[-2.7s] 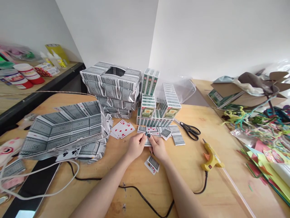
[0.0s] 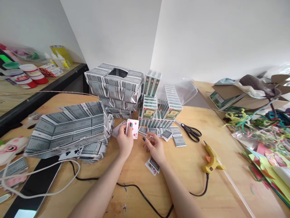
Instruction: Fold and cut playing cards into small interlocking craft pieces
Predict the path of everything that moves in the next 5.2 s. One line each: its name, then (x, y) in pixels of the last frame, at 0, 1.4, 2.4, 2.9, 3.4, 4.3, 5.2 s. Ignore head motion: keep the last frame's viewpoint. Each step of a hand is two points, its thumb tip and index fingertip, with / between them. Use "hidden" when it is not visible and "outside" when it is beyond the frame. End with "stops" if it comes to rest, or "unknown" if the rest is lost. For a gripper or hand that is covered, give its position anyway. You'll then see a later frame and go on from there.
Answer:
red diamond playing card: (132, 129) (144, 134) (147, 134) (149, 134) (150, 137) (150, 138) (151, 140)
left hand: (131, 127)/(129, 127) (147, 138)/(145, 130) (145, 134)/(146, 129) (150, 141)/(146, 133) (148, 139)/(147, 136) (149, 138)/(147, 139) (149, 140)/(147, 141)
right hand: (145, 139)/(146, 134) (147, 141)/(147, 133) (150, 137)/(150, 130) (151, 137)/(151, 131) (152, 135)/(149, 133) (152, 135)/(151, 134) (152, 136)/(152, 137)

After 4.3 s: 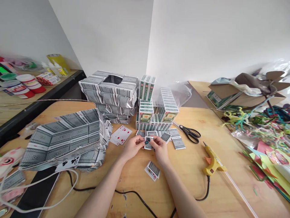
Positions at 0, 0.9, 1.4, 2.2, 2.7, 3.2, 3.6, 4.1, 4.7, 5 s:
right hand: (150, 140)/(149, 138) (150, 141)/(150, 141) (150, 140)/(150, 144) (150, 140)/(150, 144) (150, 140)/(151, 145) (150, 140)/(151, 145) (150, 141)/(150, 146) (151, 140)/(151, 148) (151, 140)/(152, 149) (153, 139)/(151, 150)

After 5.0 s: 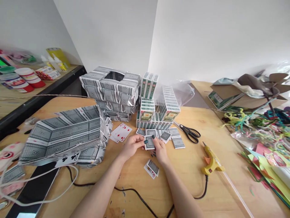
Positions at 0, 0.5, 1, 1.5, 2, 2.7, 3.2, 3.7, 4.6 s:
left hand: (147, 143)/(145, 142) (147, 143)/(146, 144) (147, 143)/(145, 143) (147, 143)/(146, 144) (148, 141)/(146, 147) (148, 142)/(144, 151) (148, 142)/(144, 149) stops

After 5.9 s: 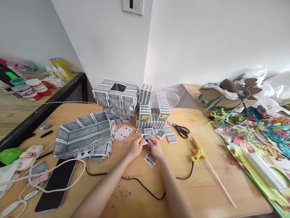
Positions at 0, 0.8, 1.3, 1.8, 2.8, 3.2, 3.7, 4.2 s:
red diamond playing card: (146, 139) (147, 147) (147, 147) (146, 147) (143, 146) (144, 145) (150, 132) (150, 132)
red diamond playing card: (126, 131) (126, 131) (126, 131) (126, 131) (126, 131) (126, 131) (127, 131) (131, 137)
left hand: (144, 139)/(142, 145) (143, 143)/(142, 149) (144, 143)/(140, 150) (144, 144)/(138, 149) (142, 142)/(137, 148) (142, 142)/(138, 150) (127, 139)/(123, 130) (131, 143)/(126, 134)
right hand: (147, 140)/(149, 144) (148, 141)/(150, 146) (147, 142)/(147, 146) (146, 143)/(147, 147) (145, 143)/(145, 146) (146, 142)/(144, 143) (156, 136)/(158, 132) (154, 137)/(152, 139)

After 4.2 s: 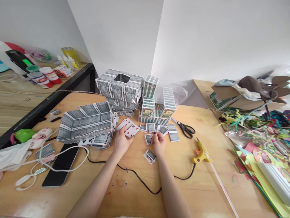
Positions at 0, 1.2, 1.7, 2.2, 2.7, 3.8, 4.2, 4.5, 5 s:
red diamond playing card: (132, 130) (145, 145) (144, 136) (146, 140) stops
left hand: (132, 137)/(127, 127) (146, 153)/(147, 134) (144, 141)/(143, 134) (144, 139)/(143, 138) (144, 139)/(143, 137) stops
right hand: (155, 133)/(153, 135) (148, 138)/(148, 133) (147, 142)/(145, 134) (147, 140)/(146, 137) (147, 139)/(146, 136) (147, 139)/(147, 137) (147, 139)/(147, 137) (147, 139)/(147, 138) (149, 135)/(147, 138)

